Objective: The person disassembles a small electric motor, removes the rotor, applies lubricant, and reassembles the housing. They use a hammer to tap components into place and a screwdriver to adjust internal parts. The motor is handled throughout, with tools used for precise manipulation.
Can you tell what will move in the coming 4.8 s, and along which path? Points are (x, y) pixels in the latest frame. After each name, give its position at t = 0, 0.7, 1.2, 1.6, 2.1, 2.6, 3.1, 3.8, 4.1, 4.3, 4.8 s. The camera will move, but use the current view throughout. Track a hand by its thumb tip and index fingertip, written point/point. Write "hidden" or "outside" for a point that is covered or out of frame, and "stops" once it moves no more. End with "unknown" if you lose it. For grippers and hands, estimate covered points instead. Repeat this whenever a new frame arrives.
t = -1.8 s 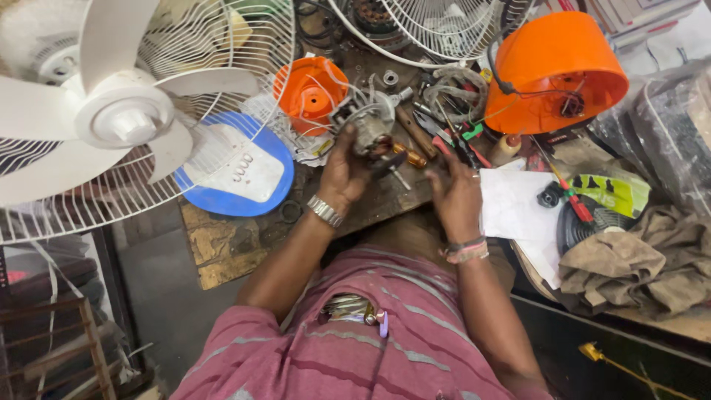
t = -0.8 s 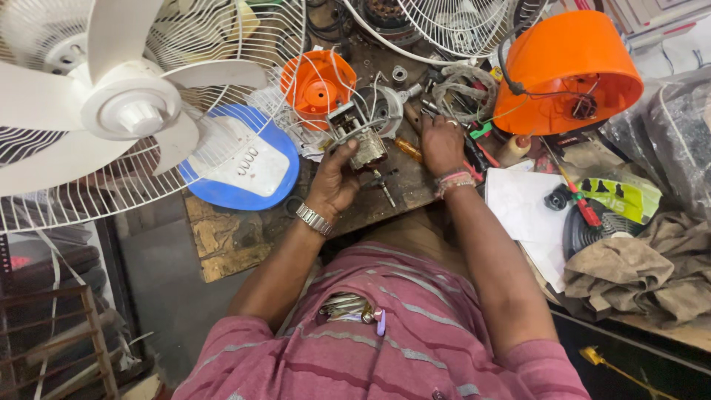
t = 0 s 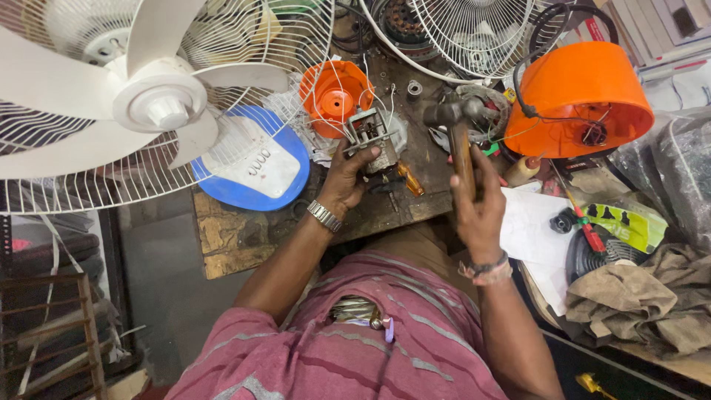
electric motor core with rotor and white wires: (374, 148) (374, 133) (382, 132) (400, 135) (404, 136) (403, 136) (402, 138) (414, 159) (413, 156) (414, 163) (419, 159)
ball-peen hammer with wooden handle: (460, 142) (478, 156) (462, 172) stops
left hand: (375, 150)/(367, 130) (374, 139)/(372, 120) (374, 136)/(373, 120) (389, 144)/(392, 125) (391, 143)/(392, 124) (392, 142)/(390, 122) (393, 143)/(389, 120) (406, 186)/(404, 121) (403, 187)/(398, 118) (405, 194)/(407, 125) (409, 188)/(408, 127)
right hand: (454, 180)/(475, 154) (456, 191)/(470, 166) (421, 192)/(448, 153) (408, 181)/(439, 153) (404, 187)/(442, 156) (420, 175)/(420, 160) (418, 178)/(421, 161) (461, 178)/(411, 178) (415, 208)/(446, 168) (461, 202)/(424, 179) (437, 206)/(439, 179)

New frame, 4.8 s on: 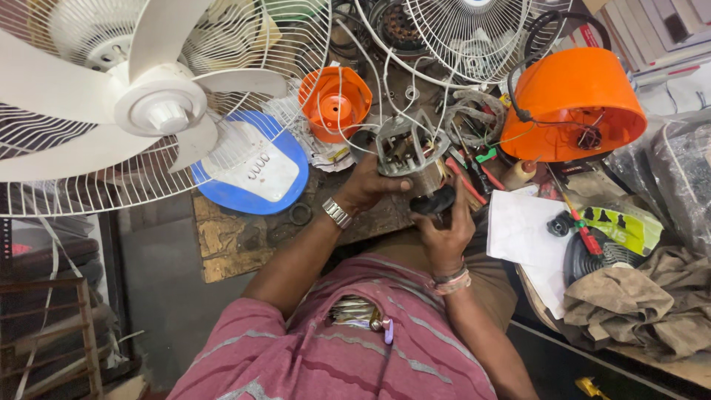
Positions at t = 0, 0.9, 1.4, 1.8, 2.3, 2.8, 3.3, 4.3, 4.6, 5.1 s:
electric motor core with rotor and white wires: (416, 161) (391, 155) (375, 166) (315, 159) (314, 186) (314, 170) (319, 158) (339, 153) (348, 155) (364, 166)
grey metal motor housing: hidden (387, 131) (387, 131) (387, 131) (390, 136) (411, 185) (379, 212) (427, 197) (457, 169) (391, 170)
left hand: (406, 189)/(405, 130) (351, 134)/(390, 134) (335, 152)/(380, 150) (268, 155)/(323, 141) (273, 179)/(329, 171) (275, 168)/(331, 155) (281, 163)/(337, 152) (298, 155)/(337, 147) (311, 156)/(349, 149) (333, 156)/(380, 149)
right hand: (433, 207)/(435, 181) (392, 189)/(429, 154) (386, 207)/(397, 153) (403, 194)/(415, 162) (397, 146)/(414, 124) (443, 194)/(432, 180) (409, 209)/(414, 198) (447, 209)/(445, 214) (447, 196)/(465, 193) (382, 205)/(392, 187)

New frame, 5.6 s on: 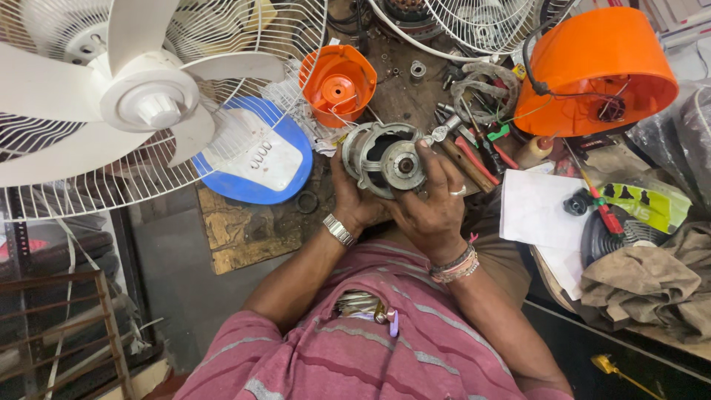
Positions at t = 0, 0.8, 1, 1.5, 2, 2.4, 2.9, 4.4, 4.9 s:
electric motor core with rotor and white wires: (367, 152) (377, 155) (375, 159) (377, 161) (378, 163) (377, 161) (375, 159) (362, 154) (364, 147)
grey metal motor housing: (390, 160) (382, 171) (386, 174) (390, 173) (390, 171) (388, 169) (382, 169) (373, 161) (374, 153)
left hand: (335, 144)/(389, 137) (340, 145)/(395, 145) (338, 145)/(397, 146) (340, 141)/(390, 136) (342, 143)/(394, 142) (343, 143)/(390, 141) (338, 142)/(391, 141) (328, 139)/(370, 129) (326, 135)/(372, 128)
right hand: (383, 194)/(389, 172) (388, 210)/(406, 174) (388, 208)/(409, 170) (396, 212)/(417, 172) (380, 202)/(418, 160) (368, 199)/(414, 155) (397, 207)/(399, 163) (467, 181)/(476, 155) (445, 173)/(462, 155)

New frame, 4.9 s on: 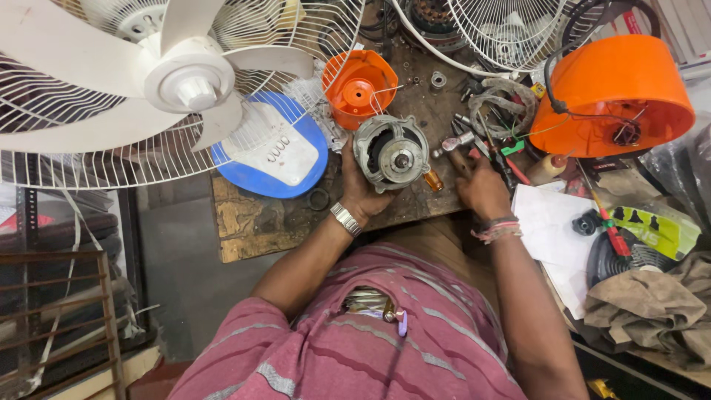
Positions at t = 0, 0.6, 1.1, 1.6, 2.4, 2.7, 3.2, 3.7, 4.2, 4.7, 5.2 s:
electric motor core with rotor and white wires: (383, 148) (383, 144) (388, 149) (392, 153) (393, 153) (391, 151) (393, 154) (387, 143) (389, 132) (420, 142) (430, 152)
grey metal motor housing: (393, 154) (393, 150) (399, 156) (401, 159) (401, 160) (399, 159) (400, 161) (394, 149) (401, 142) (433, 156) (442, 172)
ball-peen hammer with wooden handle: (461, 162) (474, 233) (470, 216) (474, 212) (475, 195) (474, 197) (486, 193) (491, 187) (436, 204) (429, 208) (429, 208)
left hand: (348, 133)/(393, 129) (349, 128)/(393, 122) (353, 129)/(394, 123) (352, 128)/(394, 124) (356, 131)/(396, 128) (355, 130)/(399, 126) (359, 132)/(399, 129) (346, 120)/(380, 113) (368, 127)/(369, 109) (401, 149)/(399, 112) (420, 165)/(410, 118)
right hand: (459, 181)/(477, 165) (456, 249)/(459, 243) (457, 235)/(470, 216) (460, 234)/(470, 217) (458, 224)/(469, 206) (454, 222)/(468, 205) (456, 223)/(476, 205) (463, 210)/(479, 194) (424, 215)/(442, 187) (438, 187)/(459, 161) (450, 197)/(457, 162)

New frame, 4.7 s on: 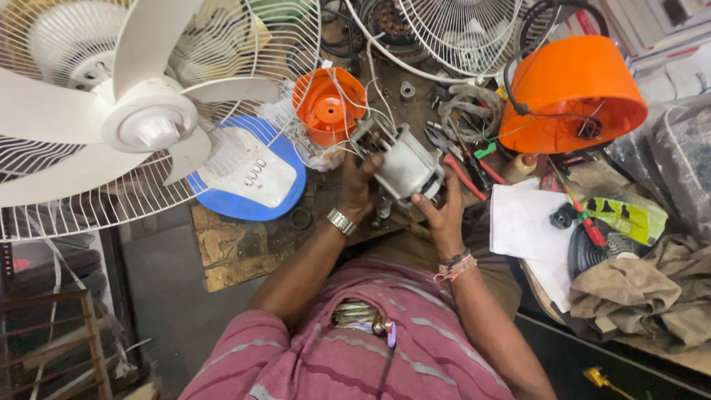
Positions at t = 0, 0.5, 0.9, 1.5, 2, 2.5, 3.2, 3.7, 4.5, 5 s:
electric motor core with rotor and white wires: (393, 156) (404, 165) (406, 169) (402, 163) (395, 162) (371, 146) (372, 159) (367, 171) (349, 190) (348, 188)
grey metal motor housing: (408, 168) (417, 182) (418, 187) (414, 180) (405, 173) (382, 153) (378, 162) (372, 175) (353, 199) (352, 196)
ball-peen hammer with wooden handle: (400, 218) (400, 218) (400, 218) (400, 218) (400, 218) (400, 218) (400, 218) (400, 218) (422, 197) (424, 176)
left hand: (375, 164)/(371, 128) (395, 178)/(381, 133) (401, 181)/(381, 133) (395, 170)/(379, 128) (376, 160)/(370, 123) (344, 138)/(357, 125) (333, 141)/(371, 134) (339, 153)/(353, 150) (344, 174)/(322, 177) (344, 235)/(327, 166)
right hand: (415, 197)/(433, 170) (427, 206)/(431, 172) (422, 209)/(425, 183) (408, 208)/(435, 175) (406, 212)/(440, 175) (405, 237)/(411, 215) (400, 206)/(423, 166) (380, 213)/(398, 176) (421, 209)/(423, 201) (425, 196)/(424, 163)

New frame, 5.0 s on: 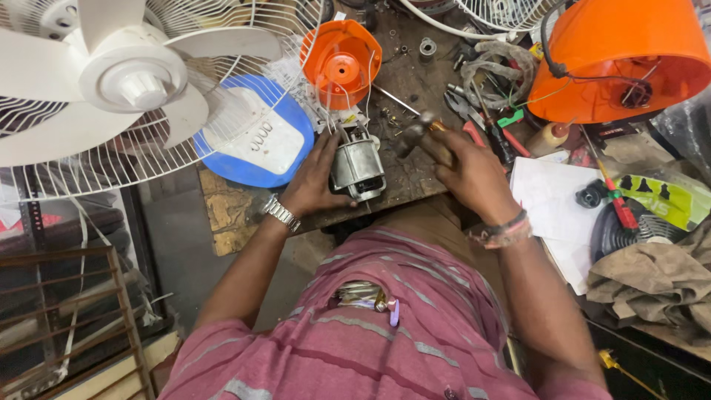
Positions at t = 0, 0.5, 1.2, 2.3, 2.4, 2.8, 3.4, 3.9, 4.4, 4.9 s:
electric motor core with rotor and white wires: (355, 159) (357, 158) (360, 163) (357, 175) (359, 172) (365, 180) (375, 143) (369, 142) (358, 156) (356, 143)
grey metal motor housing: (359, 168) (359, 167) (363, 171) (360, 184) (361, 181) (368, 185) (381, 147) (375, 146) (361, 165) (358, 152)
ball-peen hammer with wooden handle: (433, 148) (404, 134) (393, 123) (460, 195) (460, 195) (460, 195) (460, 195) (460, 195) (443, 175) (432, 155)
left hand: (350, 208)/(333, 134) (349, 194)/(334, 119) (352, 200)/(338, 125) (352, 154)/(316, 156) (357, 149)/(338, 141) (352, 148)/(353, 147) (341, 123)/(373, 120) (335, 119)/(363, 116) (363, 138)/(330, 122) (343, 188)/(337, 118)
right hand: (436, 170)/(437, 133) (415, 153)/(409, 136) (413, 146)/(397, 123) (400, 206)/(413, 194) (380, 222)/(398, 200) (379, 213)/(394, 182) (388, 180)/(399, 133) (386, 185)/(402, 135) (440, 187)/(450, 164) (437, 164)/(436, 138)

